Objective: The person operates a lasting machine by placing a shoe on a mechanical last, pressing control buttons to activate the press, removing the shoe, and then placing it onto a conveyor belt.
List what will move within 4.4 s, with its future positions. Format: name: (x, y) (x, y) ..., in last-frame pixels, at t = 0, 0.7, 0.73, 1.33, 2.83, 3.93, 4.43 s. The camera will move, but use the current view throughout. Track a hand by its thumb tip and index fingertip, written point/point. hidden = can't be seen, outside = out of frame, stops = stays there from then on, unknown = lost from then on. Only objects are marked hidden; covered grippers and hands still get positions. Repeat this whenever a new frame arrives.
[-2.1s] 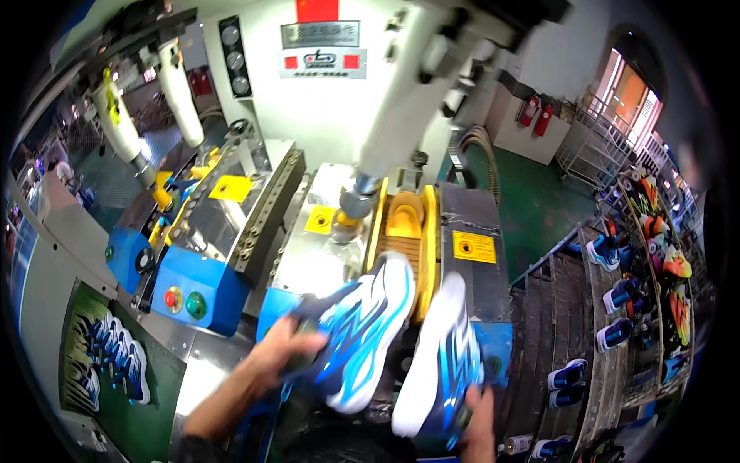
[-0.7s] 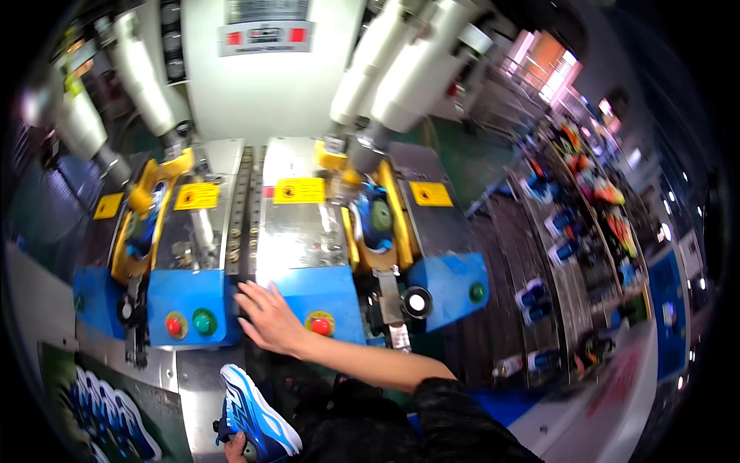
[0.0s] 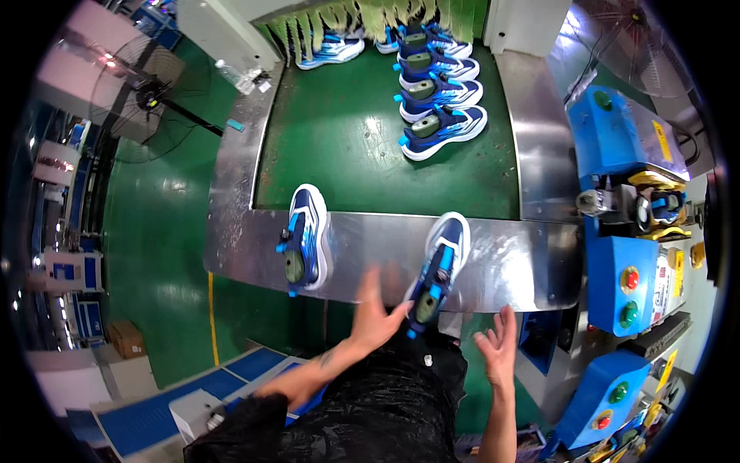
blue and white sneaker: (438, 272) (452, 343) (454, 369) (210, 444) hidden hidden hidden
blue and white sneaker: (304, 238) (387, 255) (394, 269) outside hidden hidden hidden
blue and white sneaker: (443, 131) (443, 131) (443, 131) hidden (433, 101) (528, 295) (655, 370)
left hand: (406, 305)/(374, 265) (365, 250)/(389, 208) (369, 258)/(399, 216) outside (286, 188)/(286, 185) (446, 282)/(487, 244) (667, 222)/(671, 177)
right hand: (477, 336)/(508, 307) (416, 381)/(475, 353) (402, 407)/(467, 386) (210, 451)/(204, 453) (446, 125)/(479, 101) (459, 366)/(533, 312) (597, 413)/(607, 389)

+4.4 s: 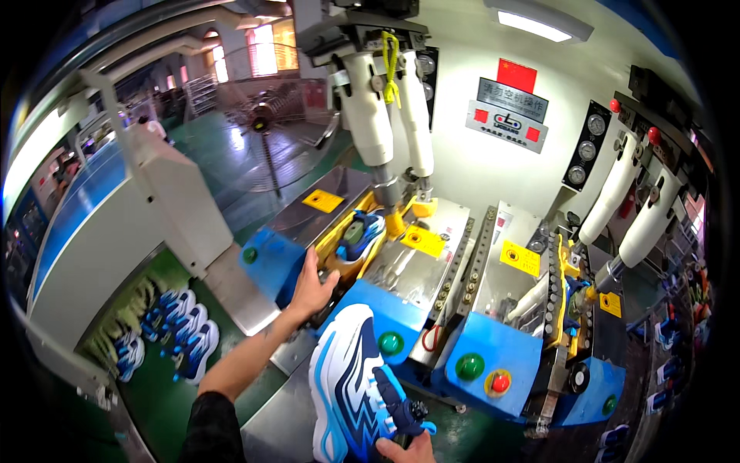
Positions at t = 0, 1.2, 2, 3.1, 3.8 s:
blue and white sneaker: (360, 236) (243, 378) (287, 407) outside outside
blue and white sneaker: (358, 391) (357, 238) (357, 218) stops
blue and white sneaker: (129, 357) (129, 357) (129, 357) (129, 357) (206, 440)
left hand: (335, 275)/(311, 249) (232, 405)/(231, 397) (271, 426)/(266, 420) (179, 432)/(167, 430) (168, 422)/(168, 423)
right hand: (374, 440)/(380, 417) (359, 224)/(376, 227) (374, 372)/(384, 337) (145, 372)/(136, 354) (218, 441)/(224, 435)

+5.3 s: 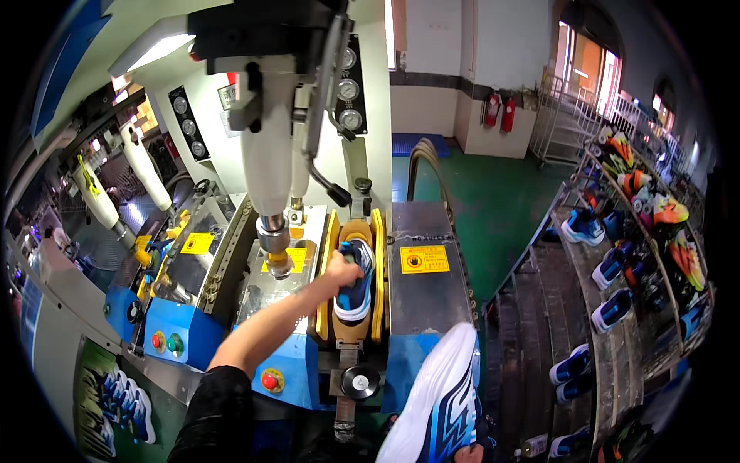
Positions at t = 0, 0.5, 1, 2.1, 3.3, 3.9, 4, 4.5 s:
blue and white sneaker: (354, 280) (235, 415) (217, 455) outside hidden hidden hidden hidden
blue and white sneaker: (437, 399) (368, 295) (350, 282) (260, 346) hidden hidden hidden hidden
left hand: (358, 273)/(344, 255) (208, 443)/(213, 412) (218, 452)/(224, 453) outside unknown
right hand: (460, 453)/(456, 443) (379, 272)/(377, 282) (349, 277)/(370, 260) outside unknown

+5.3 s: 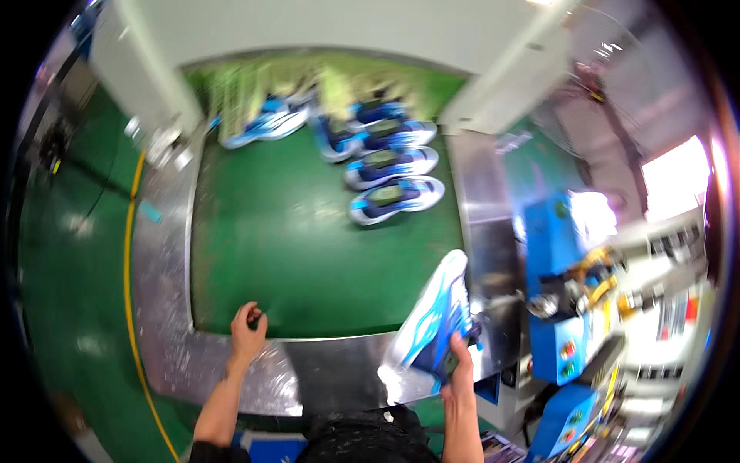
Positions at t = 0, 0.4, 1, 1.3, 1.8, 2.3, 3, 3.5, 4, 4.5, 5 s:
blue and white sneaker: (606, 275) (606, 275) (606, 275) (594, 269) (522, 224) (483, 303) (480, 375) (286, 361) (287, 341) stops
blue and white sneaker: (437, 318) (495, 373) (576, 373) (568, 358) (594, 282) (581, 268) (595, 287) stops
blue and white sneaker: (264, 124) (264, 124) (264, 124) (264, 124) (264, 124) (264, 124) (264, 124) (264, 124) (264, 124) (276, 178) (387, 388)
left hand: (274, 323)/(263, 305) (475, 400)/(482, 348) (586, 271)/(583, 238) (590, 264)/(590, 247) (483, 231)/(470, 213) (458, 318)/(437, 306) (449, 387)/(443, 369) (290, 381)/(252, 368) (250, 264)/(234, 247) (243, 265)/(234, 250) (366, 326)/(377, 318)
right hand: (465, 330)/(457, 316) (496, 448)/(542, 399) (571, 422)/(568, 404) (572, 392)/(569, 385) (606, 272)/(599, 273) (587, 259)/(593, 269) (522, 397)/(539, 384) (469, 404)/(472, 390) (299, 216)/(302, 177) (272, 190)/(292, 167) (408, 408)/(420, 371)

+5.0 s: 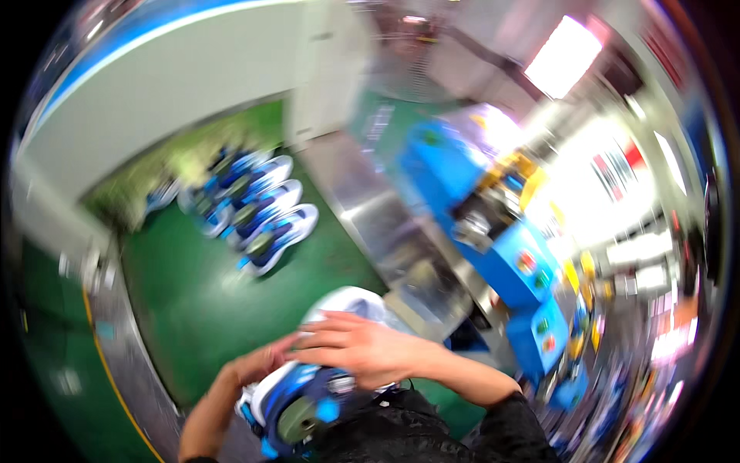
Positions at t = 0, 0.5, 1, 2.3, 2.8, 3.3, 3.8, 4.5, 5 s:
blue and white sneaker: (261, 393) (261, 393) (261, 393) (261, 393) (261, 393) (261, 393) (281, 400) (404, 375) hidden
blue and white sneaker: hidden (622, 337) (598, 320) (465, 374) (489, 366) (436, 391) (377, 376) (494, 438) hidden
blue and white sneaker: (314, 376) (528, 373) (558, 415) (593, 310) (609, 337) (609, 337) hidden hidden hidden
left hand: (269, 341)/(288, 332) (517, 399)/(502, 363) (588, 326)/(581, 300) (449, 399)/(437, 394) (475, 364)/(463, 363) (434, 407)/(406, 394) (318, 422)/(275, 419) (387, 406)/(382, 360) unknown
right hand: (337, 382)/(302, 346) (528, 403)/(534, 375) (567, 445)/(560, 438) (586, 307)/(596, 305) (566, 309)/(575, 296) (484, 407)/(480, 402) (410, 412)/(424, 380) (471, 458)/(489, 426) unknown

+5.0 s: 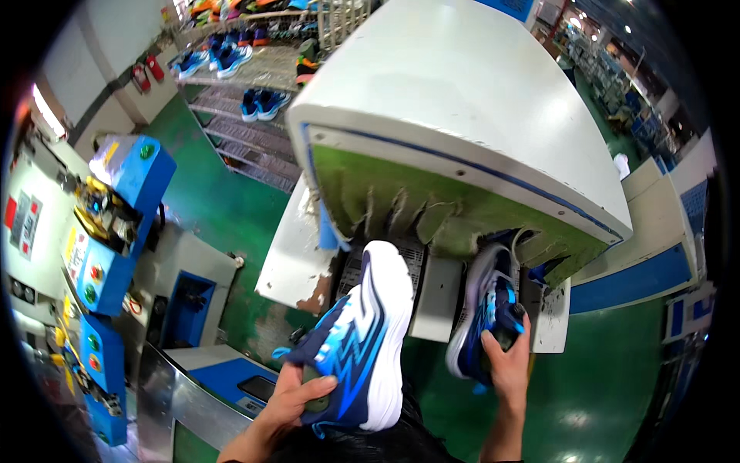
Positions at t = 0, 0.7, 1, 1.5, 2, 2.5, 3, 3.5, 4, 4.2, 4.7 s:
blue and white sneaker: (353, 341) (356, 267) hidden hidden hidden hidden hidden hidden hidden hidden hidden
blue and white sneaker: (488, 313) (459, 302) hidden hidden hidden hidden hidden hidden hidden hidden hidden
blue and white sneaker: (88, 354) (88, 354) (88, 354) (88, 354) (88, 354) (88, 354) (89, 356) (130, 434) (212, 462) (180, 446) (154, 441)
blue and white sneaker: (146, 462) (146, 462) (146, 462) outside outside (104, 377) (85, 366) (79, 369) (89, 356) (85, 354) (76, 365)
left hand: (336, 380)/(324, 333) (312, 388)/(304, 371) (277, 460)/(272, 460) outside outside (132, 416)/(136, 418) (89, 360)/(85, 364) outside/(148, 457) outside (200, 462)/outside (165, 454)/(168, 457)
right hand: (483, 336)/(510, 306) (265, 406)/(251, 406) (213, 440)/(199, 433) outside outside (121, 373)/(122, 365) (112, 370)/(110, 355) (76, 358)/(81, 360) (86, 358)/(83, 345) (84, 360)/(79, 342) (126, 360)/(109, 351)

